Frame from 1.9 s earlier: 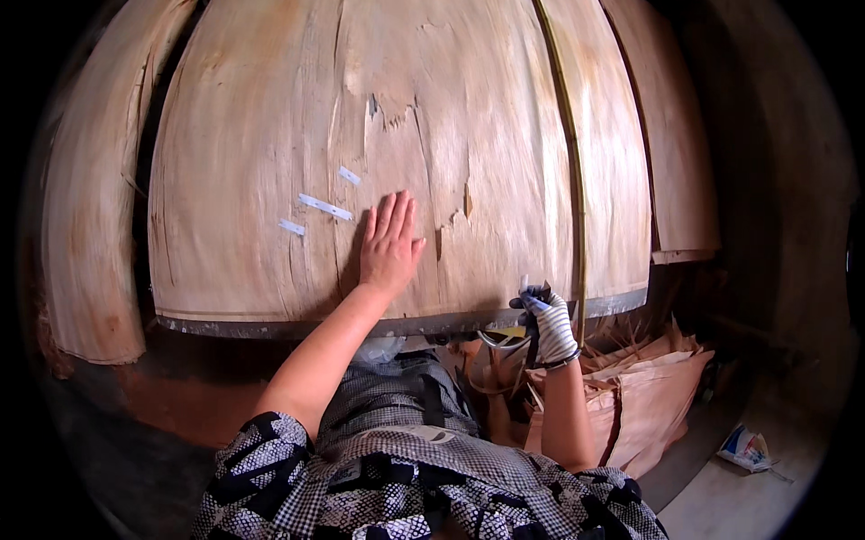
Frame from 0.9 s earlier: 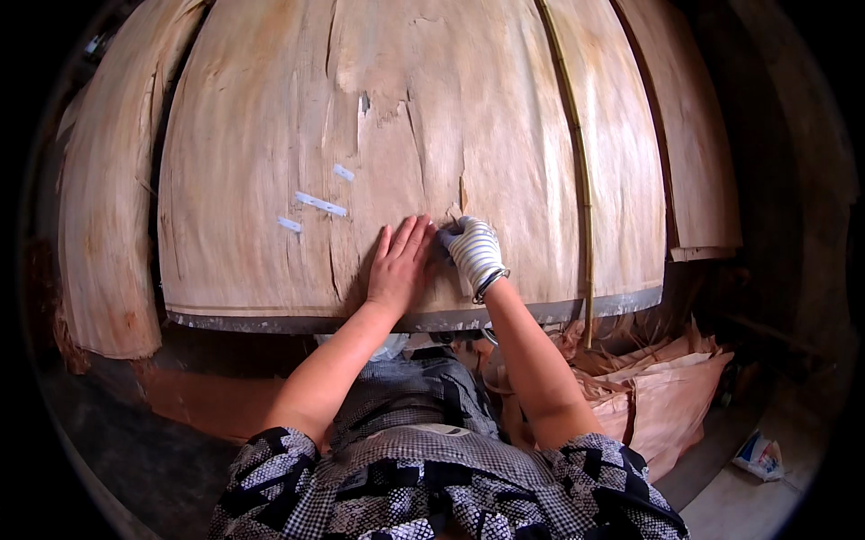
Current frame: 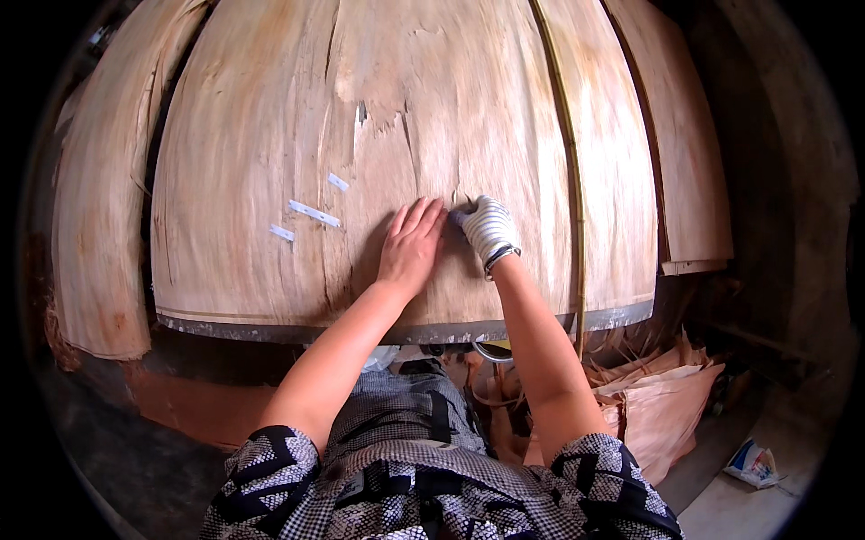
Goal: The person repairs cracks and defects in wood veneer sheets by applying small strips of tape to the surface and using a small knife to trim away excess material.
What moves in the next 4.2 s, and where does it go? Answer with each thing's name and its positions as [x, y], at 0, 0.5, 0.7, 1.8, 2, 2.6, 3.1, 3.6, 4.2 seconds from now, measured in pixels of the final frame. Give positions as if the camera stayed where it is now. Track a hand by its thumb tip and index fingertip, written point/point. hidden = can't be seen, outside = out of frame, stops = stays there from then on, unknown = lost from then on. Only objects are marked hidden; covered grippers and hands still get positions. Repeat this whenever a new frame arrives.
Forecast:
short white tape strip: hidden [502, 198] [477, 188] [404, 120] stops
left hand: [436, 239]/[444, 211] [445, 228]/[452, 212] [390, 179]/[395, 152] [337, 189]/[335, 155] [348, 298]/[347, 258] [359, 330]/[361, 298] [401, 403]/[426, 393] [435, 401]/[450, 393] [465, 431]/[460, 415]
right hand: [456, 214]/[470, 212] [507, 203]/[507, 204] [480, 191]/[482, 192] [462, 350]/[459, 342] [452, 387]/[449, 377] [504, 452]/[509, 445] [462, 477]/[464, 474] [565, 510]/[570, 508] [609, 501]/[608, 502]

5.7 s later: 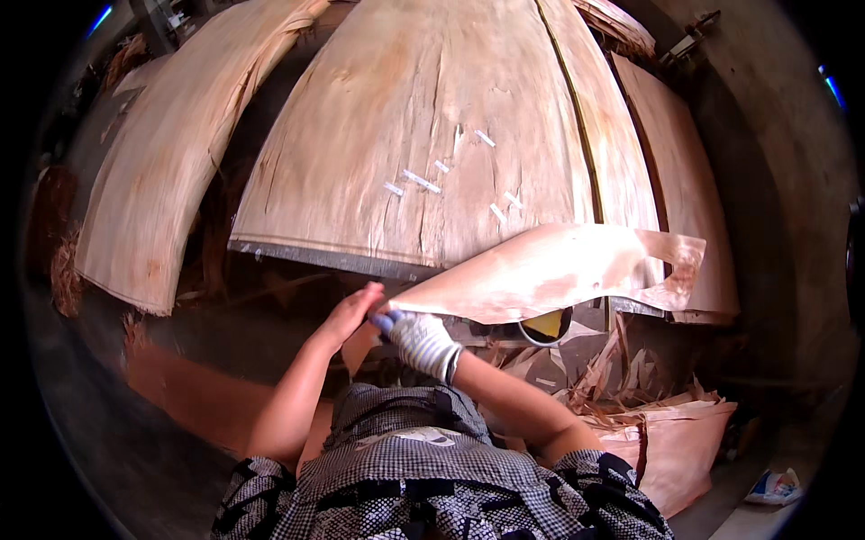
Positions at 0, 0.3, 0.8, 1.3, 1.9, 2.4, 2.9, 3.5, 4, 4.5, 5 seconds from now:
long pink veneer sheet with a hole: [534, 274] [529, 276] [555, 225] [409, 122] [395, 146] [417, 197] [428, 230] [419, 233] [408, 253] [336, 307] [393, 186]
left hand: [377, 295]/[383, 290] [452, 321]/[443, 311] [463, 333]/[470, 304] [353, 175]/[358, 174] [296, 166]/[308, 166] [330, 205]/[340, 191] [358, 268]/[354, 216] [329, 236]/[320, 222] [287, 260]/[292, 250] [226, 148]/[237, 146] [410, 27]/[411, 31]
right hand: [392, 336]/[380, 320] [517, 326]/[518, 308] [588, 176]/[587, 165] [436, 224]/[436, 211] [432, 235]/[433, 235] [468, 218]/[468, 207] [458, 193]/[454, 178] [443, 208]/[439, 195] [444, 158]/[429, 138] [481, 252]/[473, 245] [472, 227]/[476, 231]

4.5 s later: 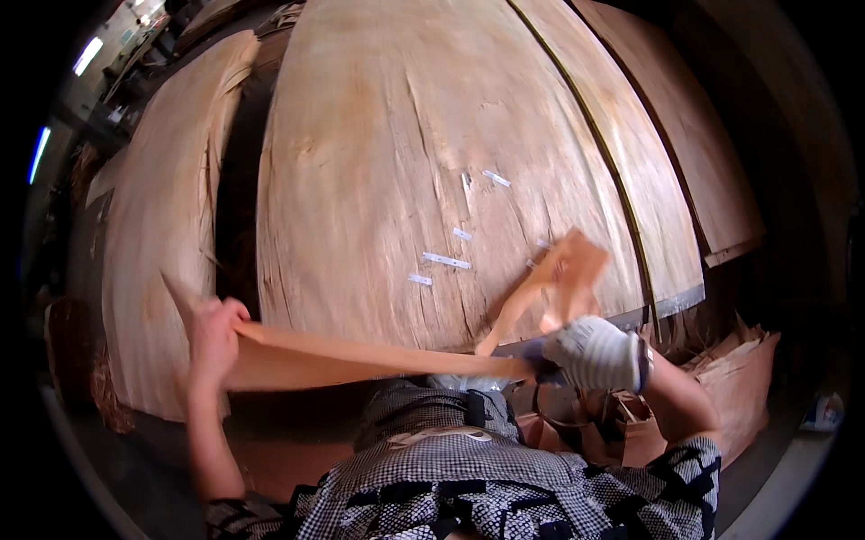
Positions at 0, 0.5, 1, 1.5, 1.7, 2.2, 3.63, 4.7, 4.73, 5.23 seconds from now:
small black knife: hidden hidden hidden hidden [496, 214] [459, 190] [582, 315] [525, 421] [522, 429] [490, 517]
long pink veneer sheet with a hole: [392, 362] [409, 183] [411, 156] [411, 154] [412, 152] [410, 154] [437, 182] [423, 235] [403, 230] [355, 267]
left hand: [232, 319]/[242, 313] [370, 59]/[372, 63] [473, 201]/[488, 178] [471, 196]/[477, 169] [467, 183]/[473, 160] [449, 163]/[449, 138] [462, 182]/[468, 175] [390, 204]/[402, 186] [367, 211]/[372, 191] [342, 220]/[349, 221]
right hand: [548, 368]/[539, 360] [518, 289]/[522, 289] [525, 242]/[530, 244] [540, 236]/[545, 230] [494, 219]/[503, 220] [469, 199]/[473, 201] [565, 325]/[583, 318] [494, 421]/[509, 402] [492, 430]/[506, 412] [479, 512]/[489, 506]

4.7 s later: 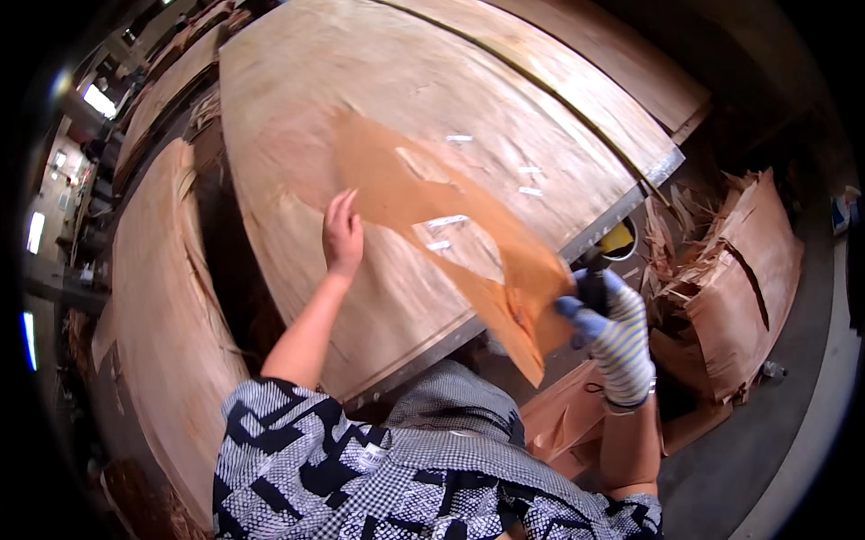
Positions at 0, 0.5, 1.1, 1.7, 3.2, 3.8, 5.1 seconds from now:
small black knife: [591, 288] [607, 421] [527, 439] [364, 356] [302, 272] [401, 405] hidden
long pink veneer sheet with a hole: [399, 196] [370, 264] [330, 298] [310, 285] [302, 274] [313, 291] [287, 278]
left hand: [357, 217]/[354, 197] [337, 245]/[344, 245] [312, 330]/[316, 331] [298, 274]/[299, 253] [327, 324]/[328, 309] [318, 319]/[319, 300] [279, 293]/[290, 292]
right hand: [567, 305]/[568, 283] [603, 419]/[609, 407] [520, 446]/[543, 441] [359, 362]/[368, 359] [313, 278]/[320, 277] [407, 408]/[415, 399] unknown

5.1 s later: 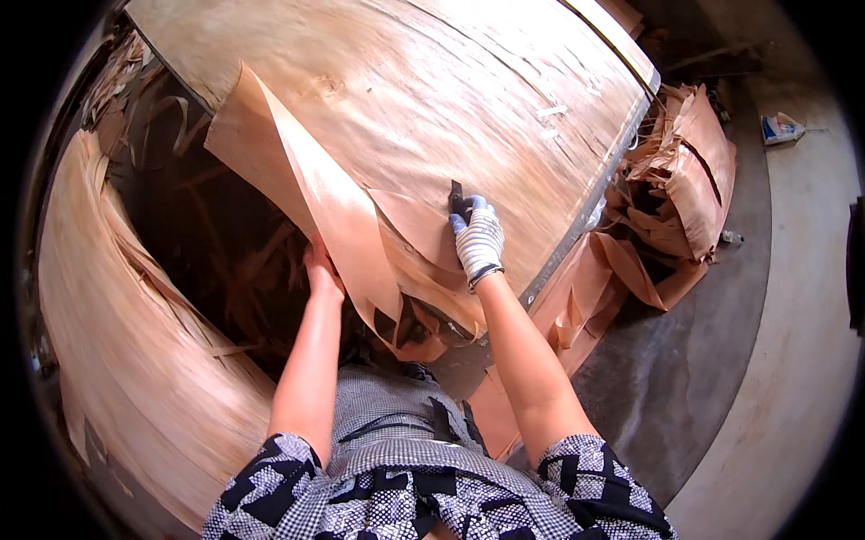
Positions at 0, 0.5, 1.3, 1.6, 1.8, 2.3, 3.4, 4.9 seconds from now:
long pink veneer sheet with a hole: [324, 209] [338, 283] [666, 341] [702, 295] [723, 264] [737, 196] [714, 231] hidden
small pink veneer patch: hidden hidden hidden hidden hidden hidden [660, 138] [531, 54]
left hand: [320, 233]/[329, 228] [320, 317]/[340, 292] [666, 415]/[659, 411] [699, 320]/[690, 314] [712, 279]/[708, 274] [724, 205]/[720, 204] [708, 143]/[704, 142] [605, 254]/[592, 240]

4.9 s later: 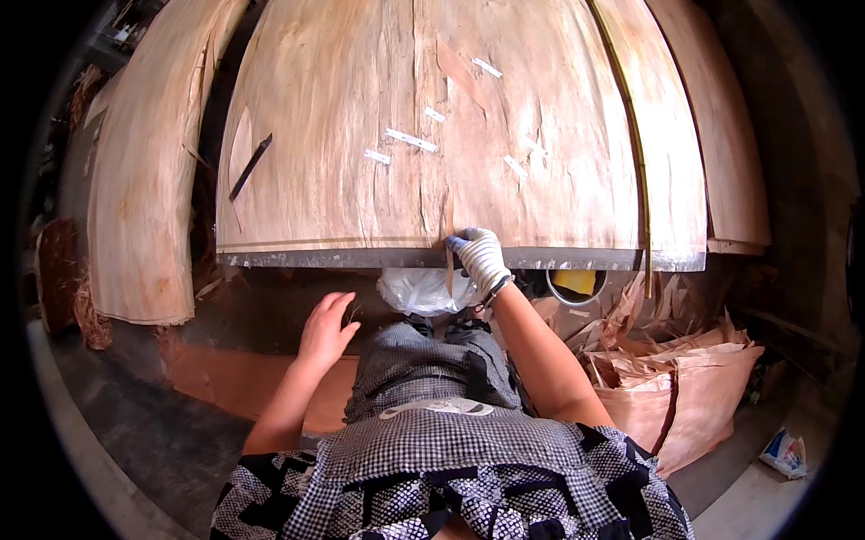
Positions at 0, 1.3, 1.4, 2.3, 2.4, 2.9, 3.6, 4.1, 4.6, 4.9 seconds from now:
long white tape strip: hidden hidden hidden hidden hidden [454, 332] [517, 373] [557, 320] [614, 317] [670, 382]
left hand: [354, 325]/[350, 295] [428, 261]/[453, 232] [427, 264]/[454, 240] [429, 220]/[435, 212] [424, 277]/[417, 277] [464, 354]/[460, 353] [540, 340]/[541, 328] [552, 329]/[555, 315] [544, 313]/[562, 280] [564, 314]/[569, 282]
right hand: [450, 239]/[450, 243] [448, 269]/[446, 274] [447, 269]/[444, 275] [488, 326]/[488, 317] [488, 331]/[489, 322] [465, 317]/[460, 324] [525, 366]/[523, 356] [571, 306]/[567, 307] [662, 357]/[663, 357] [700, 410]/[698, 414]

